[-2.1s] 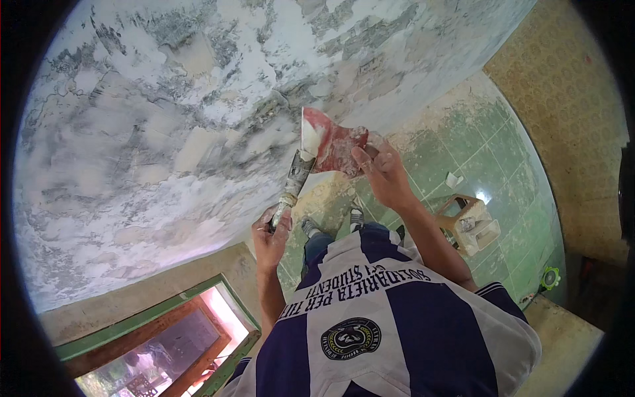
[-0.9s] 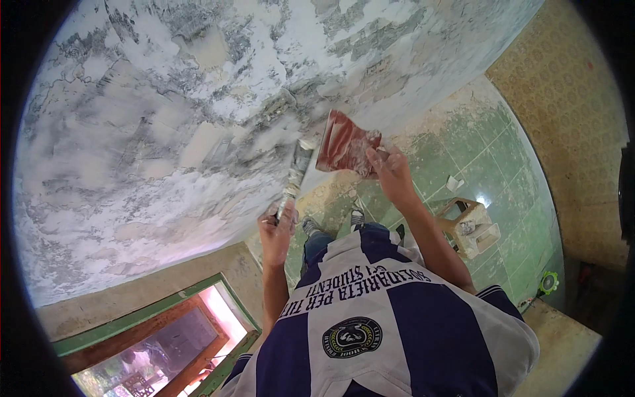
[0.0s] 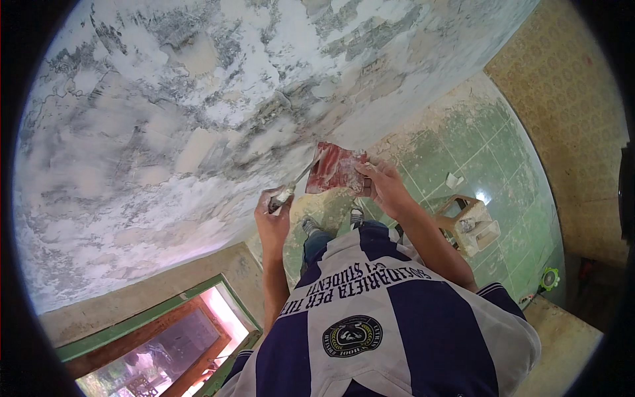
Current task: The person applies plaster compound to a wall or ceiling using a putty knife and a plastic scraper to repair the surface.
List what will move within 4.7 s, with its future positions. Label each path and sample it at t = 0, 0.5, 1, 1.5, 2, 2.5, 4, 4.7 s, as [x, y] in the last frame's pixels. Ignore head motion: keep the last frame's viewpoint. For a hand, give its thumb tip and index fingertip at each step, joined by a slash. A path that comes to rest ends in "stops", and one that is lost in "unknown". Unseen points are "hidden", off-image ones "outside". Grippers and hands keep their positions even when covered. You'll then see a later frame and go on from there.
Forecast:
metal putty knife: [293, 185] [274, 198] [267, 197] [253, 197] [256, 205] [259, 213] [415, 354] [441, 361]
red plastic scraper: [335, 170] [336, 132] [312, 111] [336, 129] [311, 90] [343, 140] [433, 335] [463, 342]
left hand: [291, 197]/[283, 188] [272, 211]/[266, 206] [268, 208]/[262, 204] [253, 207]/[248, 200] [255, 211]/[252, 204] [263, 218]/[259, 210] [421, 362]/[419, 358] [445, 367]/[443, 362]
right hand: [360, 163]/[352, 160] [352, 143]/[345, 140] [327, 109]/[323, 112] [348, 116]/[349, 125] [322, 83]/[325, 92] [342, 139]/[342, 145] [449, 332]/[440, 327] [477, 340]/[471, 334]

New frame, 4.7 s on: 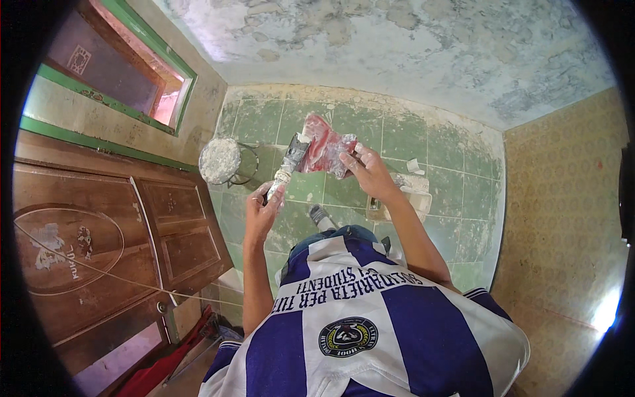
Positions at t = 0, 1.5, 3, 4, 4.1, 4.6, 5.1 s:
metal putty knife: [286, 170] [340, 210] [369, 203] [304, 198] [307, 184] [262, 136] [228, 90]
red plastic scraper: [326, 147] [438, 192] [404, 205] [428, 183] [425, 176] [329, 104] [290, 56]
left hand: [283, 187]/[285, 185] [334, 232]/[331, 225] [364, 225]/[362, 221] [312, 200]/[309, 193] [311, 194]/[306, 187] [263, 148]/[259, 142] [229, 99]/[228, 98]
right hand: [344, 156]/[341, 157] [448, 213]/[444, 203] [422, 214]/[418, 204] [441, 202]/[436, 197] [436, 195]/[431, 190] [343, 114]/[341, 114] [305, 54]/[300, 59]

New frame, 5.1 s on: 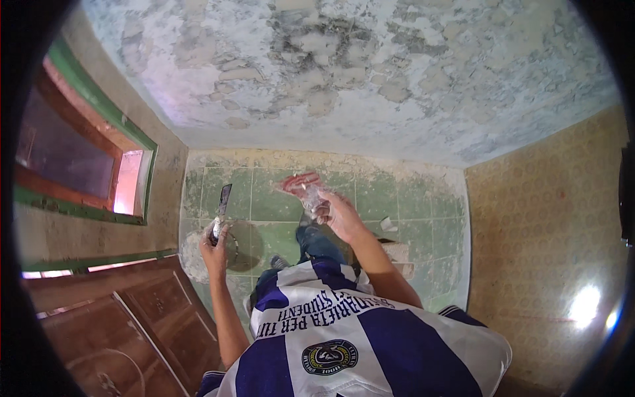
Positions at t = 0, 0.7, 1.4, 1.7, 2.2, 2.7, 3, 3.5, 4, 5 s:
metal putty knife: [220, 214] [230, 132] [231, 105] [227, 112] [226, 101] [220, 103] [215, 100] [219, 80] [221, 76] [227, 74]
red plastic scraper: [306, 191] [328, 101] [330, 100] [335, 65] [322, 74] [314, 67] [307, 58] [281, 57] [253, 63] [300, 54]
left hand: [226, 229]/[221, 223] [233, 140]/[228, 139] [231, 113]/[228, 112] [226, 120]/[224, 120] [224, 109]/[223, 106] [217, 112]/[216, 111] [212, 107]/[212, 105] [208, 91]/[211, 90] [210, 87]/[213, 91] [219, 81]/[222, 71]
right hand: [326, 190]/[318, 195] [330, 98]/[325, 105] [338, 96]/[333, 102] [347, 65]/[341, 70] [329, 73]/[325, 79] [323, 66]/[318, 72] [321, 52]/[316, 57] [298, 56]/[300, 53] [266, 62]/[270, 58] [318, 59]/[312, 59]

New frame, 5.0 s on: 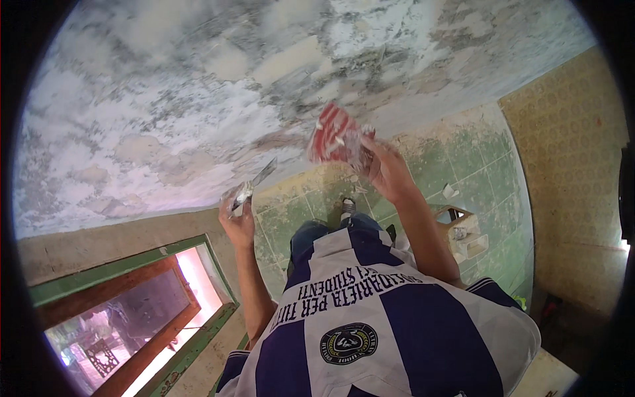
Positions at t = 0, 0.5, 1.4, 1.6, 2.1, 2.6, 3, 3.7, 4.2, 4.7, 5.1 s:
metal putty knife: [251, 186] [263, 180] [268, 163] [268, 167] [269, 166] [270, 168] [263, 168] [319, 192] [340, 209] [358, 228] [356, 220]
red plastic scraper: [337, 137] [348, 100] [345, 89] [323, 70] [307, 26] [249, 25] [323, 64] [407, 168] [401, 202] [423, 197] [394, 222]
left hand: [248, 199]/[243, 187] [262, 188]/[258, 178] [261, 172]/[262, 160] [262, 175]/[263, 162] [263, 174]/[263, 162] [263, 176]/[264, 165] [270, 176]/[271, 164] [304, 217]/[304, 201] [328, 236]/[329, 220] [344, 252]/[341, 236] [348, 244]/[347, 230]
right hand: [367, 138]/[356, 138] [365, 106]/[361, 108] [364, 83]/[363, 91] [343, 52]/[342, 61] [333, 29]/[335, 39] outside [375, 91]/[371, 71] [429, 188]/[432, 171] [425, 216]/[427, 198] [439, 214]/[440, 201] [412, 228]/[412, 216]

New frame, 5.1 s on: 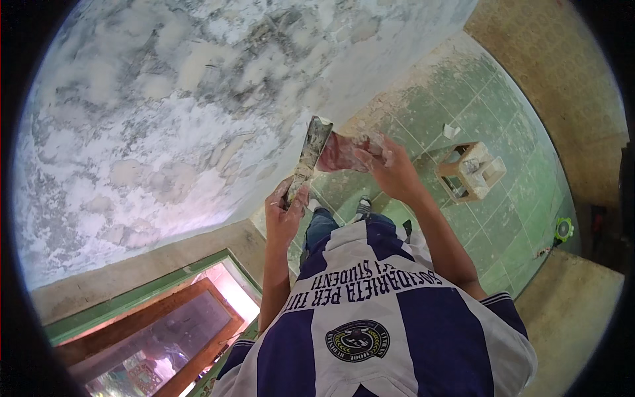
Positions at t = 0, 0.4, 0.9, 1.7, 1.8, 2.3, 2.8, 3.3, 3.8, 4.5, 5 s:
metal putty knife: [306, 165] [280, 178] [283, 130] [279, 143] [275, 145] [285, 139] [274, 108] [271, 104] [275, 109] [280, 115] [283, 115]
red plastic scraper: [343, 153] [357, 156] [339, 145] [260, 150] [257, 151] [252, 169] [262, 192] [266, 196] stops
left hand: [304, 189]/[302, 178] [287, 191]/[287, 191] [281, 139]/[291, 140] [265, 169]/[269, 167] [260, 172]/[264, 168] [247, 178]/[249, 177] [259, 200]/[260, 202] stops
right hand: [361, 151]/[363, 142] [373, 152]/[376, 134] [351, 152]/[347, 150] [281, 157]/[276, 156] [278, 156]/[275, 152] [282, 147]/[282, 143] [279, 119]/[285, 104] [279, 116]/[285, 104] unknown

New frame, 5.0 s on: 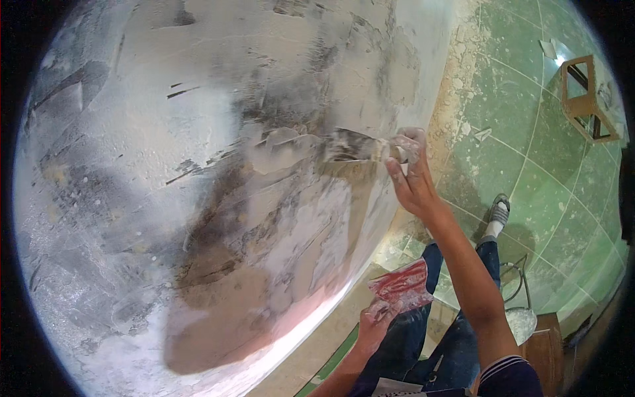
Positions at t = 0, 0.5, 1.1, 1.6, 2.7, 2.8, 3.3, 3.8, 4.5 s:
metal putty knife: [369, 149] [367, 156] [431, 183] [510, 276] hidden hidden hidden hidden hidden
red plastic scraper: [402, 288] [403, 289] [396, 290] [456, 335] [451, 240] [476, 217] [615, 182] hidden [615, 127]
left hand: [398, 305]/[398, 307] [398, 306]/[398, 309] [397, 308]/[397, 307] [412, 344]/[424, 339] [441, 261]/[443, 242] [466, 244]/[460, 226] [613, 203]/[605, 203] unknown
right hand: [381, 164]/[389, 137] [379, 170]/[385, 145] [445, 201]/[442, 189] [523, 299]/[498, 282] unknown

